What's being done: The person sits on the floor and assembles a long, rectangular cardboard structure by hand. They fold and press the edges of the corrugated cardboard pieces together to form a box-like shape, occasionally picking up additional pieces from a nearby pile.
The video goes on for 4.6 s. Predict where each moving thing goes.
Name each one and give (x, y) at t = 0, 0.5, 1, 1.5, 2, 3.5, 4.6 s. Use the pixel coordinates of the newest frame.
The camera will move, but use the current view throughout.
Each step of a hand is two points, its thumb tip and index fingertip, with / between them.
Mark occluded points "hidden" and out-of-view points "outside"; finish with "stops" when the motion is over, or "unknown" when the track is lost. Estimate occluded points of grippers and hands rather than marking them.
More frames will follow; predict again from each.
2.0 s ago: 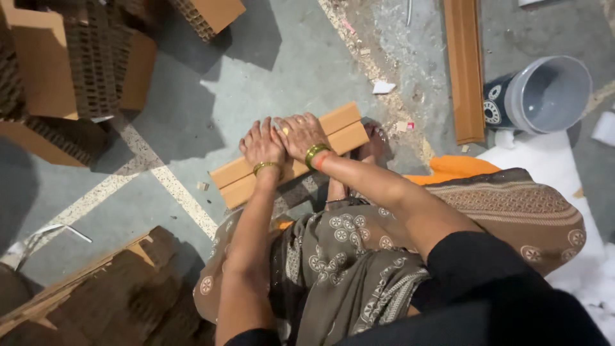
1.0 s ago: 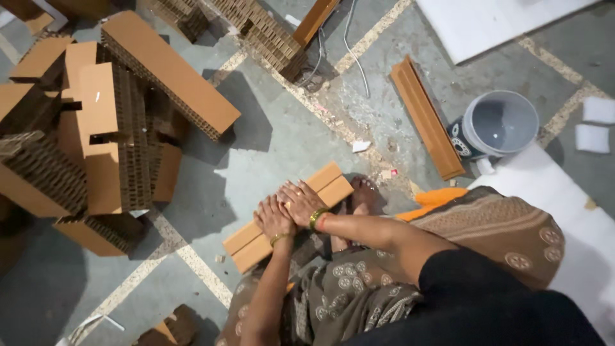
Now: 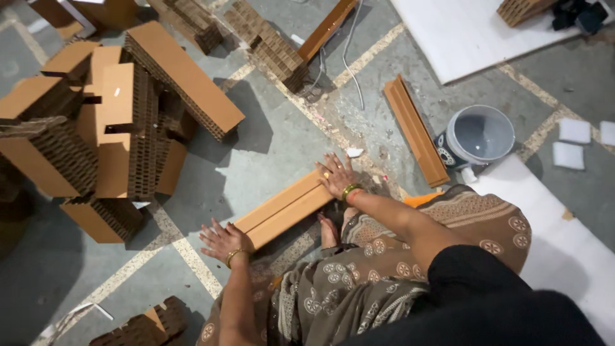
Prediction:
left hand: (228, 223)/(210, 219) (291, 201)/(278, 186) (236, 219)/(224, 209) (275, 201)/(263, 193) (226, 222)/(215, 214) (234, 220)/(227, 215) (276, 204)/(266, 193)
right hand: (318, 179)/(316, 161) (296, 194)/(290, 176) (304, 193)/(298, 171) (281, 203)/(275, 189) (312, 177)/(309, 160) (306, 188)/(304, 169) (289, 201)/(280, 188)

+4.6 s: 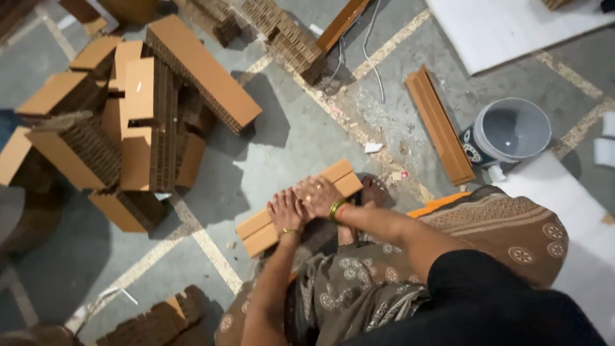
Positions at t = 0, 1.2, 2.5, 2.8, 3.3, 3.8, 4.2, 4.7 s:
left hand: (295, 202)/(286, 190) (282, 205)/(275, 196) (252, 220)/(249, 214) (253, 217)/(251, 213) (280, 203)/(276, 199) (297, 192)/(295, 191) (295, 191)/(290, 191) (247, 220)/(248, 220)
right hand: (308, 200)/(300, 186) (315, 188)/(313, 176) (335, 168)/(333, 162) (335, 165)/(336, 162) (317, 182)/(318, 177) (299, 191)/(299, 187) (302, 190)/(303, 186) (342, 164)/(340, 159)

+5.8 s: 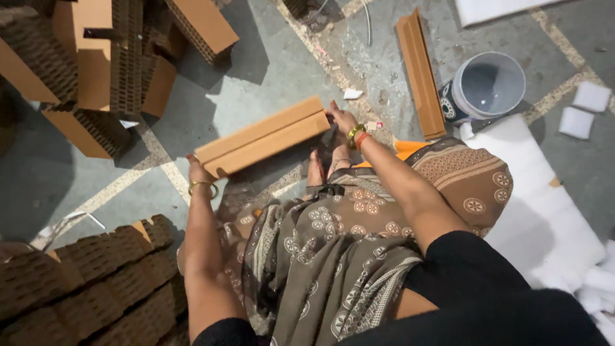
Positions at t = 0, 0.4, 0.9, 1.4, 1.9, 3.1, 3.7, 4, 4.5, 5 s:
long honeycomb cardboard block with brown edge strips: (261, 137) (268, 140) (265, 142) (266, 142) (274, 147) (271, 150) (271, 148) (275, 149) (273, 153) (280, 146)
left hand: (186, 152)/(207, 152) (181, 160)/(206, 168) (202, 149)/(198, 150) (212, 141)/(211, 142) (260, 137)/(253, 127) (223, 155)/(222, 147) (213, 152)/(213, 153) (210, 153)/(218, 150) (214, 162)/(223, 162) (213, 157)/(218, 157)
right hand: (334, 99)/(323, 113) (330, 110)/(340, 125) (309, 110)/(311, 93) (298, 117)/(298, 106) (273, 133)/(271, 121) (307, 114)/(305, 102) (297, 116)/(296, 102) (229, 152)/(223, 136) (284, 119)/(282, 106) (226, 155)/(212, 143)

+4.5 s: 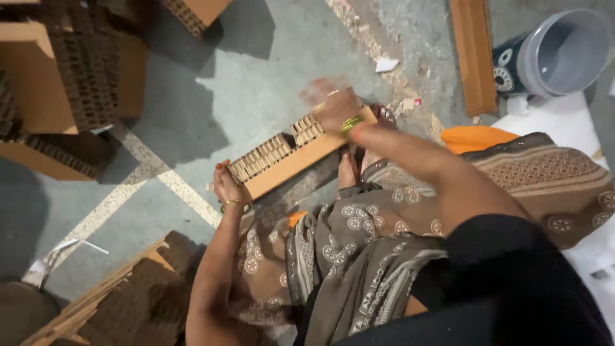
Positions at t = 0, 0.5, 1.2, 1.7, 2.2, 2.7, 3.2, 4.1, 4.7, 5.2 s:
left hand: (220, 168)/(228, 163) (219, 164)/(222, 160) (247, 165)/(238, 152) (298, 136)/(287, 119) (309, 124)/(300, 107) (241, 151)/(232, 139) (238, 153)/(233, 144) (235, 157)/(235, 154) (275, 137)/(264, 124) (281, 135)/(272, 123)
right hand: (308, 115)/(301, 96) (240, 169)/(221, 156) (323, 109)/(319, 86) (326, 110)/(320, 89) (325, 105)/(318, 85) (308, 123)/(301, 102) (280, 144)/(268, 124) (329, 98)/(326, 79) (286, 133)/(280, 118) (282, 134)/(272, 117)

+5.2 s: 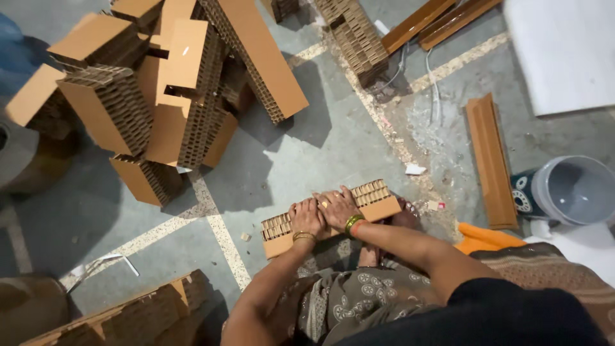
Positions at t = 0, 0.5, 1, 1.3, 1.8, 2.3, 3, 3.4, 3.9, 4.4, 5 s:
left hand: (319, 210)/(314, 198) (281, 219)/(275, 208) (277, 219)/(275, 212) (284, 213)/(277, 205) (322, 209)/(315, 196) (320, 206)/(315, 199) (274, 216)/(273, 213) (281, 219)/(274, 212) (326, 214)/(319, 200) (328, 212)/(321, 197) (287, 222)/(284, 210)
right hand: (321, 208)/(316, 193) (360, 187)/(360, 172) (366, 185)/(366, 170) (357, 189)/(358, 175) (325, 209)/(319, 193) (322, 212)/(320, 194) (370, 187)/(369, 175) (361, 194)/(362, 179) (330, 217)/(322, 198) (332, 214)/(325, 197) (373, 193)/(370, 176)

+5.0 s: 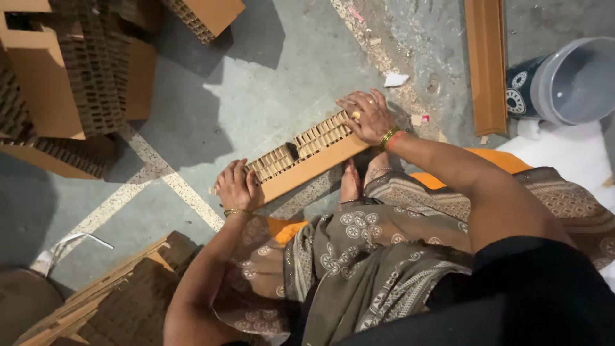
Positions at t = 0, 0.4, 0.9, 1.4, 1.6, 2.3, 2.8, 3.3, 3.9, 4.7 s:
long honeycomb cardboard block with brown edge strips: (299, 161) (298, 160) (302, 161) (303, 158) (300, 158) (300, 158) (299, 156) (301, 157) (299, 155) (295, 147)
left hand: (251, 173)/(244, 160) (249, 169)/(241, 159) (292, 156)/(280, 140) (292, 152)/(281, 136) (282, 157)/(272, 142) (241, 170)/(239, 163) (286, 146)/(276, 132) (297, 147)/(287, 132) (243, 165)/(238, 155) (217, 167)/(213, 168)
right hand: (345, 122)/(339, 101) (342, 121)/(339, 100) (296, 159)/(287, 139) (298, 158)/(287, 138) (306, 147)/(297, 127) (340, 114)/(337, 94) (293, 151)/(284, 134) (302, 150)/(290, 133) (340, 106)/(339, 84) (381, 95)/(385, 88)

